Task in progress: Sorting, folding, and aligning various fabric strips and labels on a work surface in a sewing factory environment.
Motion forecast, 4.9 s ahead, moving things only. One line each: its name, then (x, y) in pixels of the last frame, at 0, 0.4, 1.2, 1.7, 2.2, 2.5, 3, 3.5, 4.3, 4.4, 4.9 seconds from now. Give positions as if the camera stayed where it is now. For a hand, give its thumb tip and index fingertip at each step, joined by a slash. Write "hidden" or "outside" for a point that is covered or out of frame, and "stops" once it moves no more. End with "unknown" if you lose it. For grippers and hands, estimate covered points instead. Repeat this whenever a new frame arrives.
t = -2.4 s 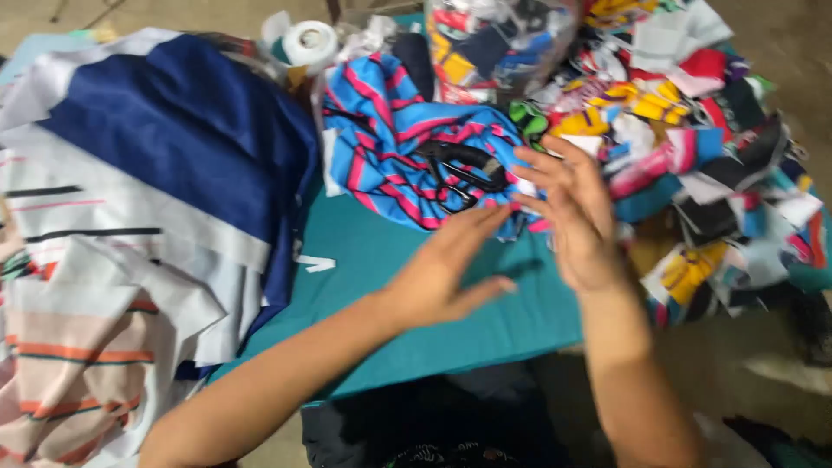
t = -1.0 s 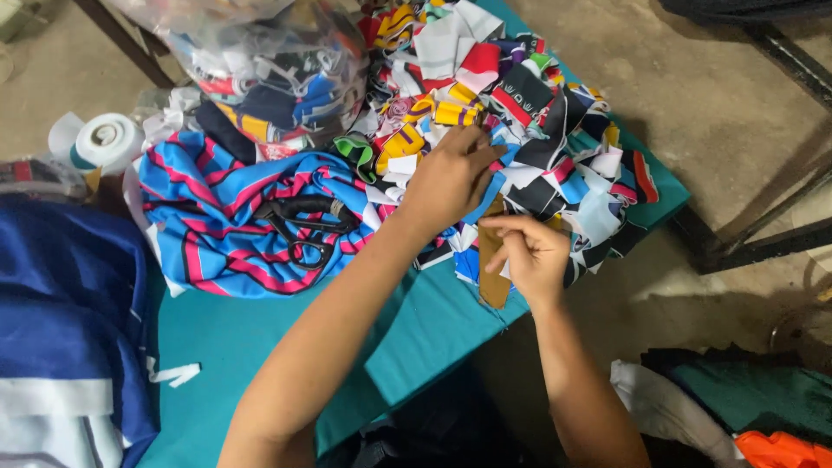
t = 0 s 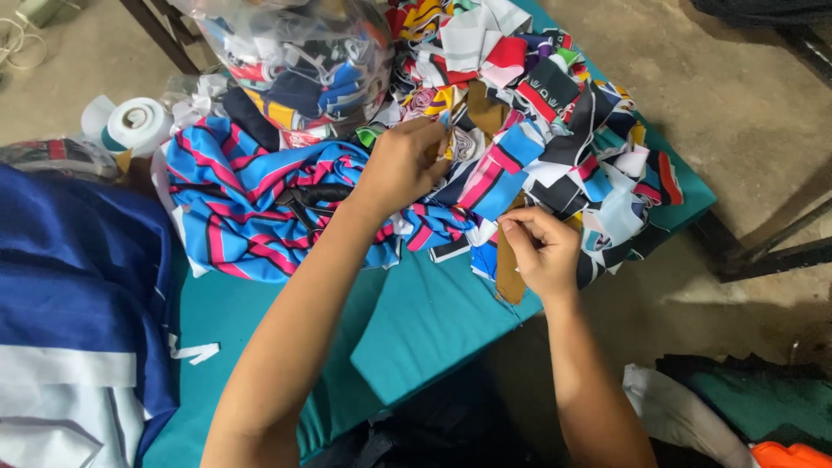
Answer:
yellow fabric strip with purple stripe and white end: (443, 109) (433, 136) (250, 316) (221, 340) (240, 316) (254, 280) (269, 266) (248, 284) (245, 277) (242, 280) (250, 257)
left hand: (448, 164)/(443, 152) (450, 148)/(430, 136) (267, 290)/(233, 312) (225, 312)/(219, 315) (224, 300)/(221, 294) (218, 295)/(211, 287) (233, 318)/(223, 293) (210, 293)/(207, 291) (210, 295)/(209, 298) (212, 296)/(209, 291) (223, 306)/(214, 283)
right hand: (504, 220)/(498, 220) (504, 219)/(496, 221) (494, 203)/(497, 205) (210, 365)/(169, 322) (224, 281)/(212, 281) (255, 242)/(243, 245) (301, 216)/(287, 214) (248, 267)/(232, 254) (237, 267)/(224, 244) (223, 282)/(212, 254) (227, 308)/(217, 296)

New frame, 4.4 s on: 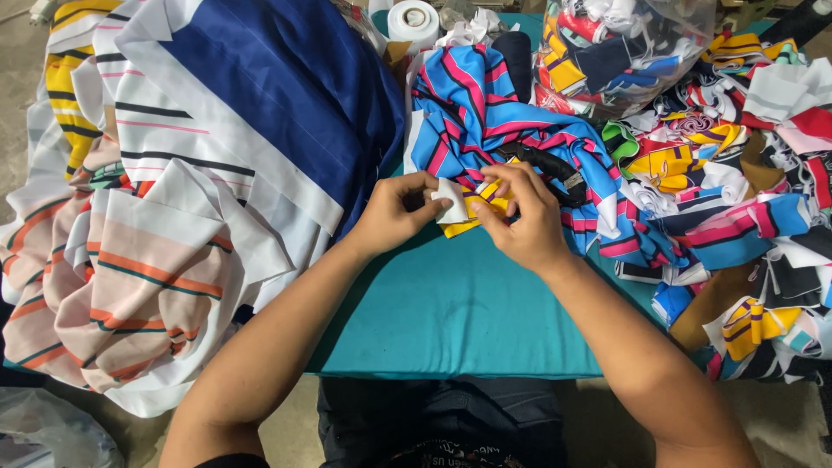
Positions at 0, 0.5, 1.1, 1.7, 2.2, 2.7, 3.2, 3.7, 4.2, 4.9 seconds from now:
yellow fabric strip with purple stripe and white end: (473, 204) (494, 189) (487, 194) (487, 195) stops
left hand: (448, 204)/(448, 199) (459, 217)/(461, 194) (460, 207)/(461, 199) (458, 209)/(463, 203) (458, 207)/(462, 204) (458, 208)/(457, 203) (454, 206)/(462, 201) (463, 210)/(466, 205) (469, 221)/(472, 217) (470, 232)/(469, 229)
right hand: (473, 198)/(482, 171) (456, 221)/(458, 207) (466, 208)/(460, 205) (476, 204)/(471, 193) (517, 191)/(498, 147) (463, 217)/(471, 192) (473, 211)/(468, 195) (471, 207)/(468, 202) (479, 203)/(476, 201) (471, 210)/(472, 211)

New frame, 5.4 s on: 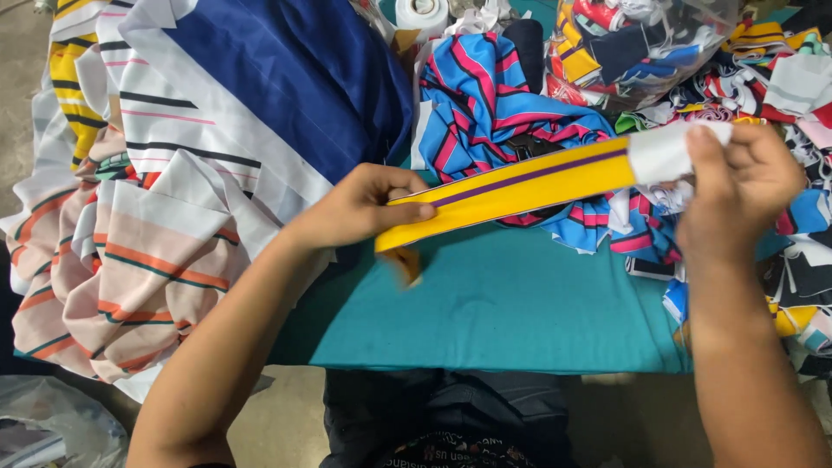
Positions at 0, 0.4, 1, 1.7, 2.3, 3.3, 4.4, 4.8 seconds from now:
yellow fabric strip with purple stripe and white end: (533, 185) (519, 218) (520, 233) (520, 237) (525, 230) (527, 234) (525, 243) (522, 243)
left hand: (433, 212)/(438, 219) (386, 236)/(395, 243) (382, 282)/(395, 257) (351, 261)/(359, 264) (364, 260)/(351, 260) (367, 272)/(361, 257) (376, 272)/(370, 271) (370, 273)/(359, 265)
right hand: (694, 128)/(703, 138) (694, 172)/(702, 180) (663, 190)/(672, 195) (677, 191)/(683, 190) (683, 189)/(686, 187) (696, 185)/(697, 187) (675, 190)/(682, 188) (678, 189)/(682, 189)

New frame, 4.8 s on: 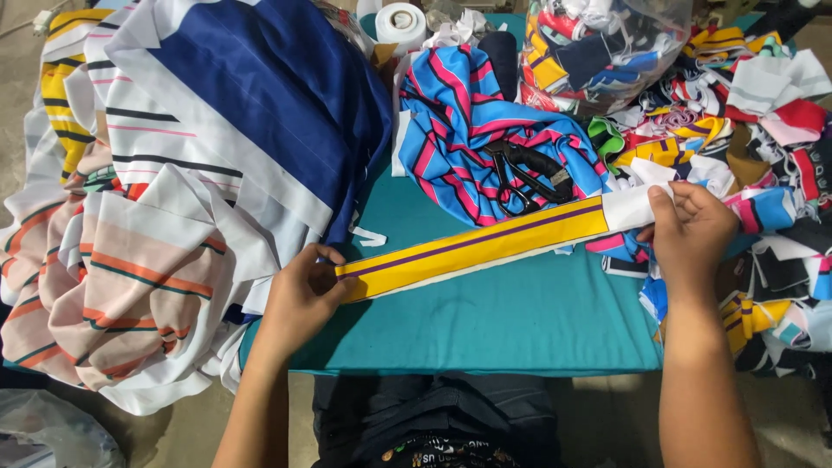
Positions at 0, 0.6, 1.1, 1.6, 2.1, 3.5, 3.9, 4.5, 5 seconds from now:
yellow fabric strip with purple stripe and white end: (502, 244) (500, 249) (510, 244) (500, 247) (493, 251) (384, 279) (419, 269) (428, 266) (427, 268)
left hand: (354, 277)/(343, 270) (352, 285)/(343, 272) (429, 297)/(445, 276) (384, 307)/(398, 282) (359, 304)/(364, 284) (336, 294)/(338, 266) (352, 290)/(353, 262) (360, 285)/(356, 270) (358, 285)/(356, 264)
right hand: (652, 189)/(656, 188) (649, 188)/(653, 185) (650, 185)/(652, 185) (652, 186)/(654, 182) (648, 189)/(654, 185) (394, 276)/(388, 274) (485, 229)/(456, 220) (492, 217)/(471, 216) (491, 218)/(473, 219)

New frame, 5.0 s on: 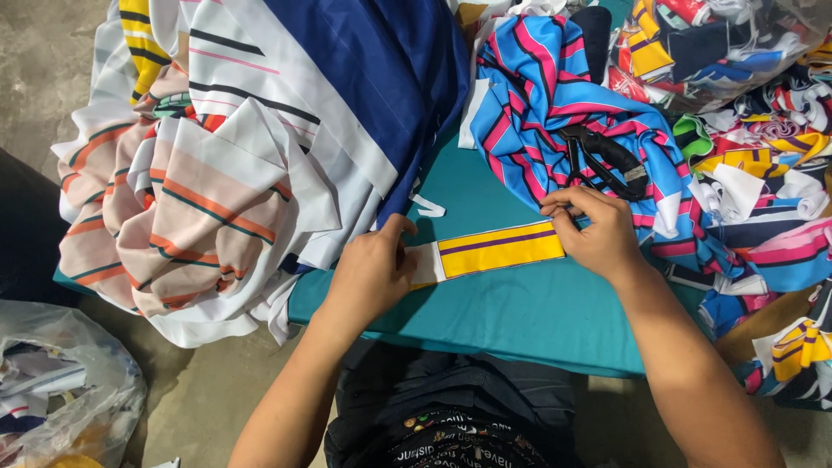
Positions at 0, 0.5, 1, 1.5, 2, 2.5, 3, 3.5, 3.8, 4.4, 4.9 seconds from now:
yellow fabric strip with purple stripe and white end: (485, 251) (480, 252) (481, 254) (483, 253) (484, 259) (527, 240) (531, 230) (523, 241) (535, 229) (553, 210) (508, 253)
left hand: (412, 258)/(413, 236) (405, 260)/(411, 236) (421, 288)/(425, 273) (415, 278)/(422, 273) (415, 280)/(412, 260) (470, 294)/(464, 252) (493, 279)/(489, 281) (491, 285)/(486, 288) (491, 287)/(483, 293) (535, 251)/(546, 242) (477, 286)/(478, 285)
right hand: (559, 209)/(541, 208) (557, 205)/(565, 211) (546, 231)/(553, 235) (552, 228)/(546, 224) (552, 239)/(544, 232) (594, 194)/(588, 183) (594, 186)/(588, 177) (567, 201)/(566, 200) (599, 180)/(593, 177) (588, 183)/(585, 178) (542, 223)/(541, 229)

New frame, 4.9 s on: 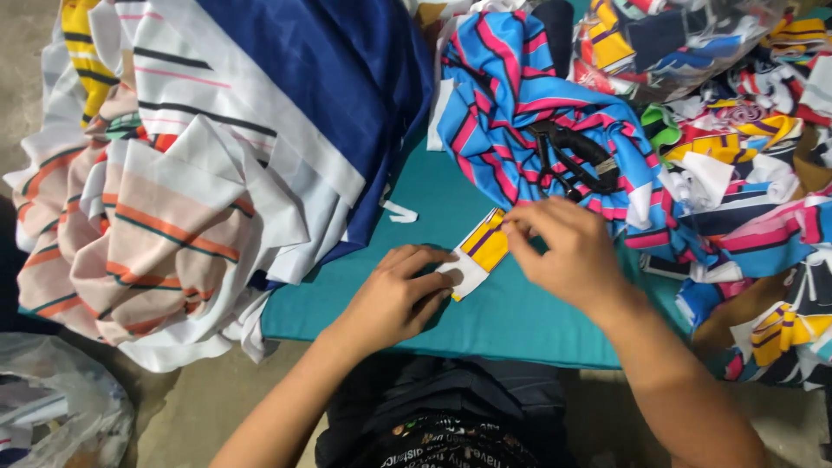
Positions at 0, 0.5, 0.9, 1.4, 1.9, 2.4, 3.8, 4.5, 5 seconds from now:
yellow fabric strip with purple stripe and white end: (478, 252) (476, 249) (472, 260) (465, 260) (475, 195) (481, 209) (464, 210) (480, 204) (470, 206)
left hand: (449, 288)/(451, 287) (438, 286)/(440, 286) (449, 290)/(444, 290) (473, 284)/(470, 225) (455, 198)/(462, 192) (469, 212)/(473, 204) (465, 199)/(469, 196) (463, 192)/(475, 188) (460, 200)/(468, 191)
right hand: (509, 220)/(509, 226) (449, 282)/(453, 281) (506, 232)/(508, 222) (478, 253)/(477, 252) (506, 195)/(505, 166) (504, 203)/(512, 185) (472, 202)/(465, 199) (481, 204)/(478, 191) (477, 207)/(483, 200)

